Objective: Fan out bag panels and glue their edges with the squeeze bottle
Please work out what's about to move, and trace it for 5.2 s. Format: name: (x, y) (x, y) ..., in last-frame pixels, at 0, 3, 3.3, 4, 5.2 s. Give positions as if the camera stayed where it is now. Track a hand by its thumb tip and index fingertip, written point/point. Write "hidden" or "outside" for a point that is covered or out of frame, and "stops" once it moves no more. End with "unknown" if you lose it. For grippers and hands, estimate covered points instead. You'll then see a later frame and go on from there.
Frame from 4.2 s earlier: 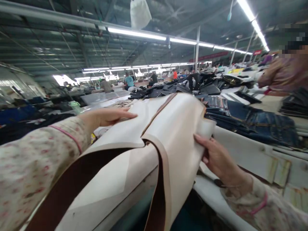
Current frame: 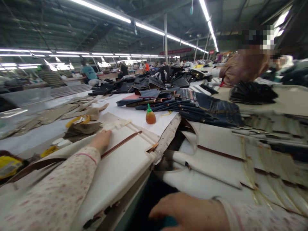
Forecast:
cream bag panel with brown stripe: (219, 151) (102, 167) (99, 168) (107, 164) (113, 146)
cream bag panel with brown stripe: hidden hidden (193, 181) (193, 181) (220, 168)
right hand: (172, 227)/(162, 204) (118, 180)/(119, 182) (121, 176)/(115, 188) (122, 178)/(113, 191) (230, 195)/(218, 189)

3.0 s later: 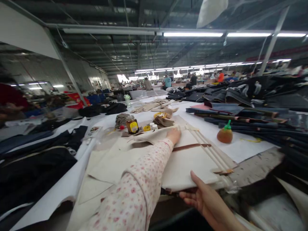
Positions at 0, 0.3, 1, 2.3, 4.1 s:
cream bag panel with brown stripe: (177, 154) (184, 154) (184, 154) (196, 143) hidden
cream bag panel with brown stripe: hidden outside outside outside (193, 133)
right hand: (189, 173)/(185, 174) (192, 172)/(183, 177) (192, 174)/(182, 178) outside (200, 174)/(182, 184)

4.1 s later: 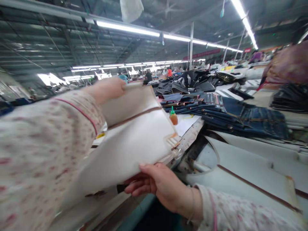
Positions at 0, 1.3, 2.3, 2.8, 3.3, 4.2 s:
cream bag panel with brown stripe: (130, 128) (134, 144) (138, 149) (133, 149) (133, 149) (130, 148)
left hand: (124, 92)/(123, 91) (146, 136)/(147, 131) (154, 149)/(154, 139) (225, 202)/(218, 186) (153, 139)/(153, 132) (125, 132)/(124, 132)
right hand: (138, 161)/(128, 178) (174, 142)/(172, 145) (175, 155)/(171, 146) (244, 208)/(229, 194) (218, 190)/(208, 174) (155, 135)/(153, 135)

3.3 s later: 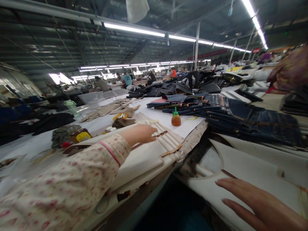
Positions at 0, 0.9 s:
left hand: (155, 140)/(156, 133) (128, 131)/(127, 131)
right hand: (223, 198)/(212, 180) (158, 136)/(156, 135)

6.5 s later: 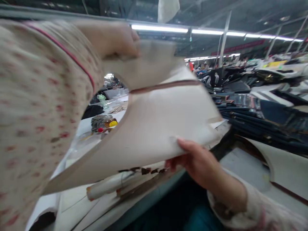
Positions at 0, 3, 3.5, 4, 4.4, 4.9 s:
cream bag panel with brown stripe: (291, 183) hidden (198, 53) (143, 134) (146, 139) (143, 141)
right hand: (179, 138)/(166, 150) outside (207, 117)/(184, 117) (137, 155)/(121, 160) (140, 155)/(117, 169) (167, 136)/(164, 140)

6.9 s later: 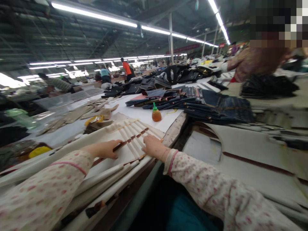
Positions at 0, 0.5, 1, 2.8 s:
cream bag panel with brown stripe: (103, 157) (110, 146) (109, 138) hidden
cream bag panel with brown stripe: (255, 164) (255, 164) (258, 161) (73, 157)
left hand: (116, 157)/(122, 143) (120, 145)/(122, 140) unknown
right hand: (144, 148)/(145, 144) (247, 196)/(240, 179) (274, 185)/(261, 178) (55, 208)/(28, 220)

